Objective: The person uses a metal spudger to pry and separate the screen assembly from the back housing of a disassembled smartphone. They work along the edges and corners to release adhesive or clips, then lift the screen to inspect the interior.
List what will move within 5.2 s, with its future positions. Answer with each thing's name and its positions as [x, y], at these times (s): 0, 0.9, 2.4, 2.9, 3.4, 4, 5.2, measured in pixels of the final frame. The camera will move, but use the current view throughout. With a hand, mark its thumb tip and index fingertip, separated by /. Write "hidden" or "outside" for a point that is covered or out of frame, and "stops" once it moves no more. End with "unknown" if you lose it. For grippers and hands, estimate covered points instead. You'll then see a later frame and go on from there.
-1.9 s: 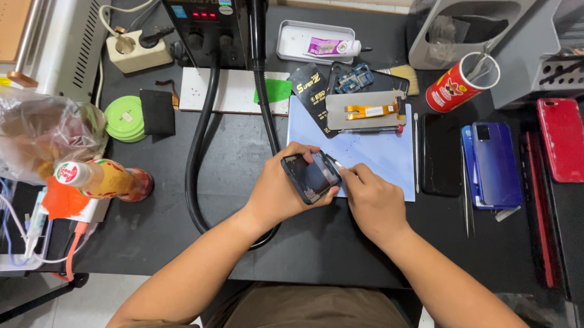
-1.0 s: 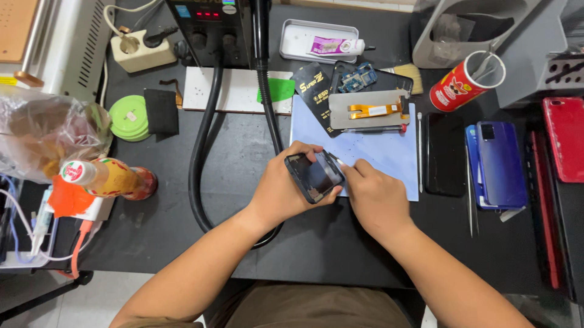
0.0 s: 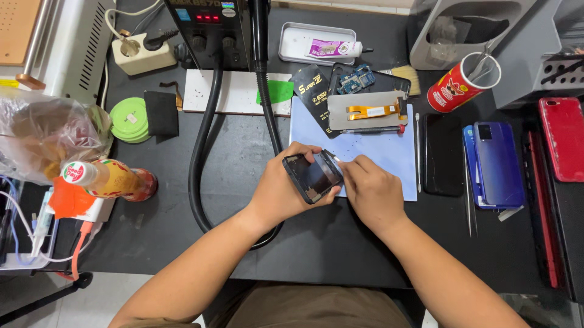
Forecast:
black disassembled smartphone: [312, 177] [285, 147] [286, 148] [293, 164] [288, 158] [283, 156] [324, 198]
metal spudger: [339, 163] [334, 153] [332, 152] [353, 156] [362, 157] [373, 159] [358, 164]
left hand: [336, 192]/[313, 158] [298, 160]/[288, 135] [301, 163]/[288, 137] [306, 189]/[298, 151] [296, 183]/[300, 133] [288, 183]/[289, 131] [330, 227]/[331, 201]
right hand: [343, 171]/[343, 167] [338, 162]/[335, 154] [336, 158]/[334, 151] [333, 165]/[333, 155] [346, 150]/[355, 153] [351, 147]/[357, 143] [333, 165]/[329, 160]

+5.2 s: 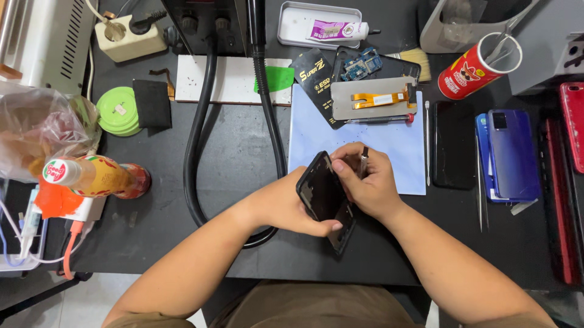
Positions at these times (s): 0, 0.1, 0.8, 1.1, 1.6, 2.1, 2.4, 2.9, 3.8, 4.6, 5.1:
black disassembled smartphone: [327, 199] [328, 198] [356, 180] [355, 177] [354, 181] [353, 184] [353, 183] [353, 189] [328, 171] [320, 164] [320, 165]
metal spudger: [363, 162] [362, 161] [381, 134] [380, 133] [379, 132] [379, 129] [379, 129] [378, 151] [401, 154] [405, 161] [400, 170]
left hand: [334, 229]/[335, 202] [338, 228]/[336, 204] [372, 202]/[373, 185] [372, 198]/[372, 180] [368, 202]/[370, 185] [366, 204]/[368, 183] [365, 203]/[368, 178] [365, 202]/[368, 177] [330, 142]/[364, 182] [312, 122]/[364, 157] [313, 120]/[368, 150]
right hand: [336, 164]/[332, 158] [338, 161]/[331, 156] [360, 138]/[357, 146] [361, 139]/[358, 146] [360, 138]/[358, 146] [361, 136]/[360, 147] [363, 136]/[358, 144] [363, 139]/[366, 139] [378, 146]/[381, 131] [382, 136]/[387, 140] [373, 145]/[386, 132]

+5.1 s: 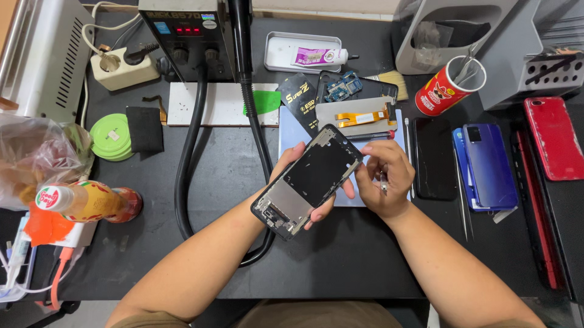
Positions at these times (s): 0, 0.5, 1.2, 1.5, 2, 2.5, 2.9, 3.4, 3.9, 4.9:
black disassembled smartphone: [307, 181] [307, 182] [323, 198] [324, 203] [326, 196] [313, 184] [312, 183] [312, 183] [313, 182] [301, 140]
metal spudger: [383, 184] [385, 180] [379, 205] [365, 217] [371, 222] [389, 198] [388, 197] [383, 191] [382, 189] [380, 135]
left hand: [298, 140]/[352, 166] [299, 138]/[356, 161] [330, 162]/[351, 206] [337, 170]/[345, 209] [327, 162]/[343, 208] [305, 134]/[362, 171] [303, 133]/[362, 166] [303, 133]/[361, 163] [301, 134]/[360, 167] [271, 120]/[323, 118]
right hand: [357, 161]/[367, 148] [369, 157]/[369, 148] [359, 188]/[360, 162] [341, 195]/[342, 168] [348, 192]/[354, 181] [378, 195]/[399, 169] [375, 180]/[394, 162] [367, 172]/[381, 158] [367, 168]/[377, 156] [379, 146]/[376, 146]

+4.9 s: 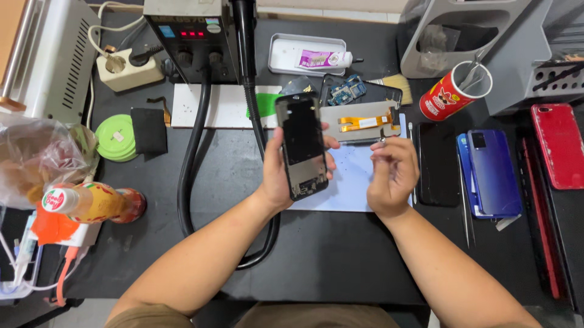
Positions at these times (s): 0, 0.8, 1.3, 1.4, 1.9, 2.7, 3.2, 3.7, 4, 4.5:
black disassembled smartphone: [302, 146] [272, 135] [337, 188] [339, 199] [285, 143] [297, 150] stops
metal spudger: [382, 141] [404, 151] [398, 122] [393, 122] [358, 126] [305, 133] [312, 144] stops
wooden brush with orange-tipped handle: [388, 85] [388, 85] [388, 85] [388, 85] [388, 85] [388, 85] [388, 85] [375, 85] [370, 86] [357, 73]
left hand: [273, 125]/[325, 124] [244, 125]/[293, 108] [341, 215]/[340, 159] [343, 222]/[344, 170] [268, 119]/[307, 126] [306, 139]/[314, 133] [312, 143]/[317, 136] stops
right hand: [381, 152]/[378, 152] [388, 151]/[378, 149] [405, 141]/[405, 129] [406, 140]/[403, 133] [352, 156]/[352, 150] [311, 163]/[318, 150] [383, 82]/[375, 68] [385, 83]/[376, 78] [374, 89]/[377, 85] [385, 67]/[384, 58]

